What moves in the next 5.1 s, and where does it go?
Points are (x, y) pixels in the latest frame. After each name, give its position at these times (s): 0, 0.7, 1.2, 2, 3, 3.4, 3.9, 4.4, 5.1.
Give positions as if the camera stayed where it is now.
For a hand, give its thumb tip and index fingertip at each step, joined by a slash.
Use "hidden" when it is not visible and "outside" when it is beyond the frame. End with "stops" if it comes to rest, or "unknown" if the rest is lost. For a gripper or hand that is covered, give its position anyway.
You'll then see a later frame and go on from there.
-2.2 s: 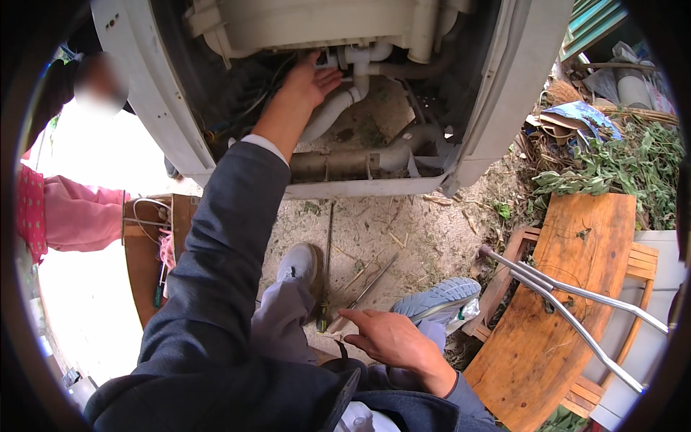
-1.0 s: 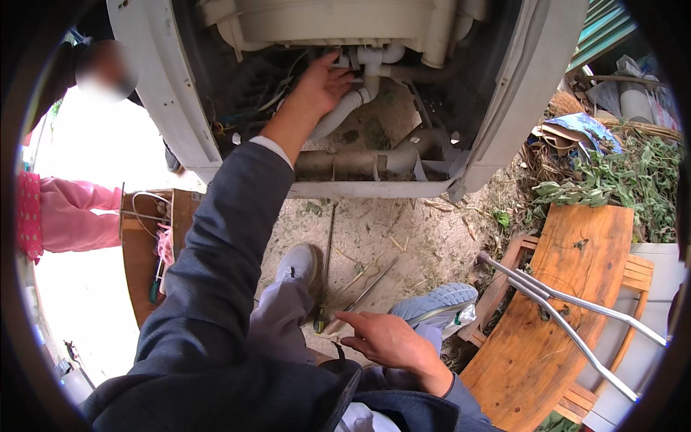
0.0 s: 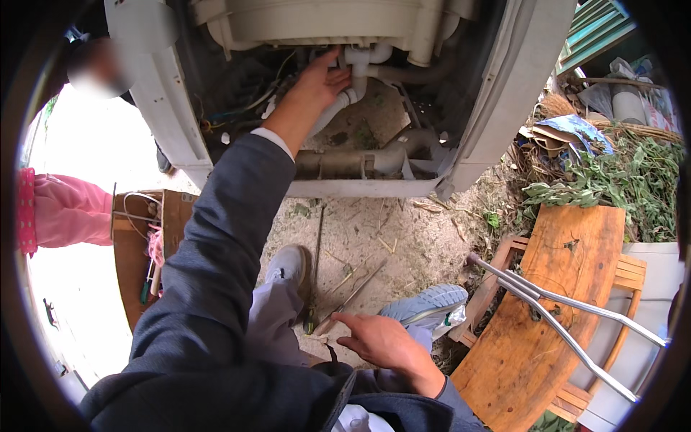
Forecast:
left hand: (338, 48)/(338, 58) (200, 272)/(209, 261) (224, 265)/(234, 252) (336, 73)/(323, 62) (342, 70)/(323, 62) (341, 67)/(327, 49) (338, 52)/(329, 50) (339, 48)/(337, 55) (351, 66)/(338, 62)
right hand: (342, 340)/(339, 315) (396, 321)/(389, 310) (402, 353)/(413, 346) (345, 309)/(351, 300) (351, 331)/(358, 318) (352, 332)/(359, 319) (347, 320)/(351, 309) (359, 94)/(353, 96) (350, 69)/(343, 65)

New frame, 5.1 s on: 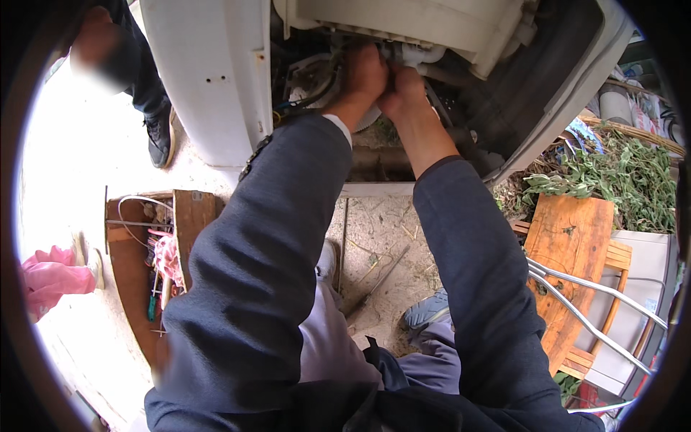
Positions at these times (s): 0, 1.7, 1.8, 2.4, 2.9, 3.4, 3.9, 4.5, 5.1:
white plastic drain valve cap: (385, 53) (375, 52) (374, 52) (373, 56) (380, 55) (374, 54) stops
left hand: (386, 57)/(370, 51) (370, 56)/(360, 54) (371, 56)/(360, 53) (375, 62)/(364, 53) (381, 52)/(364, 62) (362, 63)/(361, 52) (362, 70)/(364, 57) (376, 62)/(378, 56) (374, 68)/(374, 57)
right hand: (385, 60)/(376, 54) (380, 48)/(370, 51) (379, 48)/(370, 50) (382, 54)/(368, 51) (383, 52)/(376, 55) (383, 50)/(378, 54) (375, 47)/(378, 51) (377, 52)/(376, 55) (380, 56)/(378, 58)

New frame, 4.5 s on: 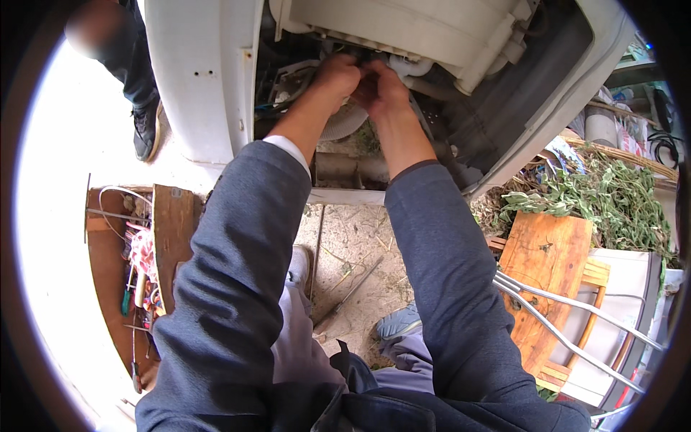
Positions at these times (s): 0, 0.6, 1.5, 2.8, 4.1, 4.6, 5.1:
left hand: (365, 72)/(368, 66) (363, 78)/(364, 67) (370, 85)/(357, 68) (363, 69)/(360, 59) (368, 87)/(356, 65) (360, 82)/(357, 68) (355, 78)/(359, 66)
right hand: (367, 62)/(365, 65) (370, 66)/(368, 68) (372, 71)/(369, 73) (374, 70)/(369, 68) (369, 77)/(368, 71) stops

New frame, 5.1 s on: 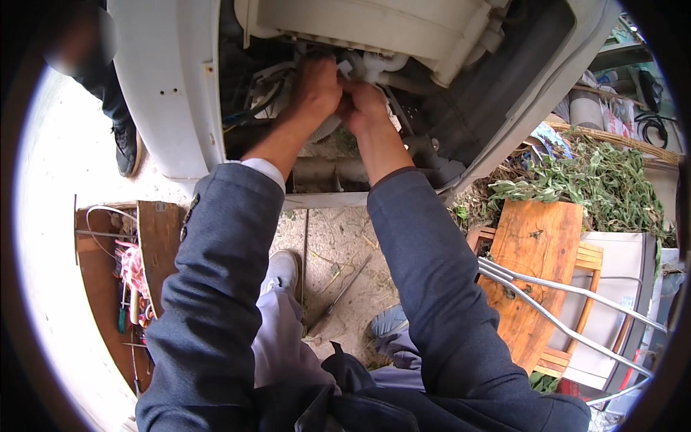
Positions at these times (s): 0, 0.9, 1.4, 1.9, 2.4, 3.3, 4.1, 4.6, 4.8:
left hand: (330, 78)/(333, 65) (322, 79)/(333, 56) (323, 75)/(338, 54) (333, 84)/(328, 68) (331, 86)/(326, 59) (324, 76)/(323, 57) (328, 76)/(327, 54) (327, 65)/(319, 54) (327, 65)/(320, 52)
right hand: (340, 74)/(336, 69) (333, 76)/(333, 70) (332, 72)/(332, 67) (335, 73)/(340, 69) (339, 71)/(346, 75) (333, 88)/(345, 67) stops

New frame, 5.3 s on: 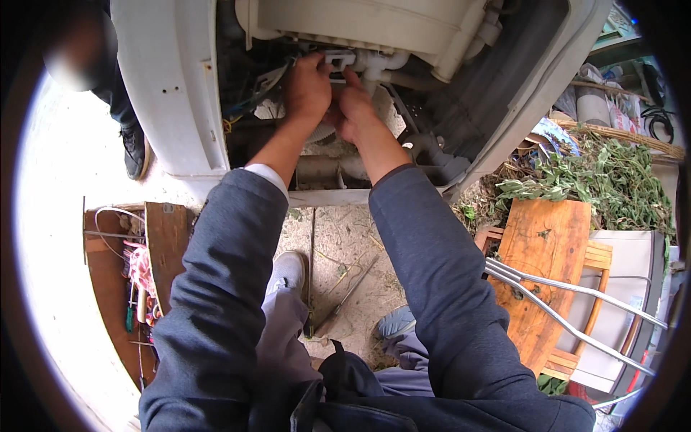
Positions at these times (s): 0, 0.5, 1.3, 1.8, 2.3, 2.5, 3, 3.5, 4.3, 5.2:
wooden-handled screwdriver: (348, 296) (348, 296) (348, 296) (348, 296) (348, 296) (348, 296) (353, 294) (373, 211) (365, 148) (359, 143)
right hand: (334, 90)/(345, 70) (340, 87)/(345, 71) (331, 83)/(335, 62) (324, 94)/(339, 67) (331, 125)/(336, 117) (320, 253)/(333, 264) (342, 308)/(346, 310) (375, 238)/(372, 195) (352, 144)/(358, 113) (352, 152)/(357, 114)

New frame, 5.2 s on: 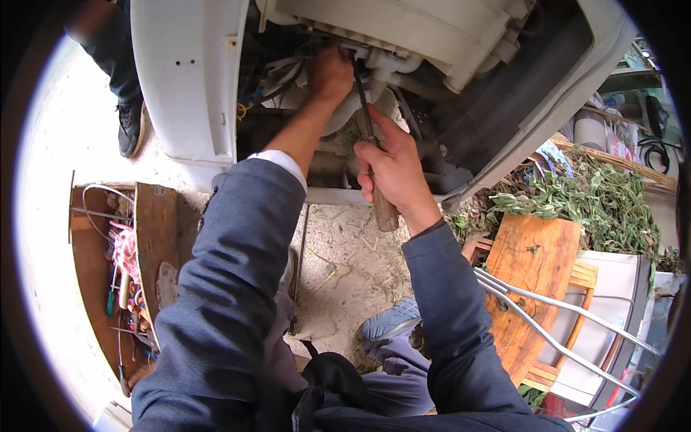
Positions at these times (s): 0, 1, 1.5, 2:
wooden-handled screwdriver: (371, 144) (400, 308) (405, 298) (407, 296)
left hand: (343, 52)/(343, 44) (344, 71)/(337, 49) (362, 47)/(354, 61) (361, 43)/(355, 54)
right hand: (362, 151)/(369, 114) (401, 323)/(400, 316) (399, 303)/(405, 303) (398, 301)/(403, 303)

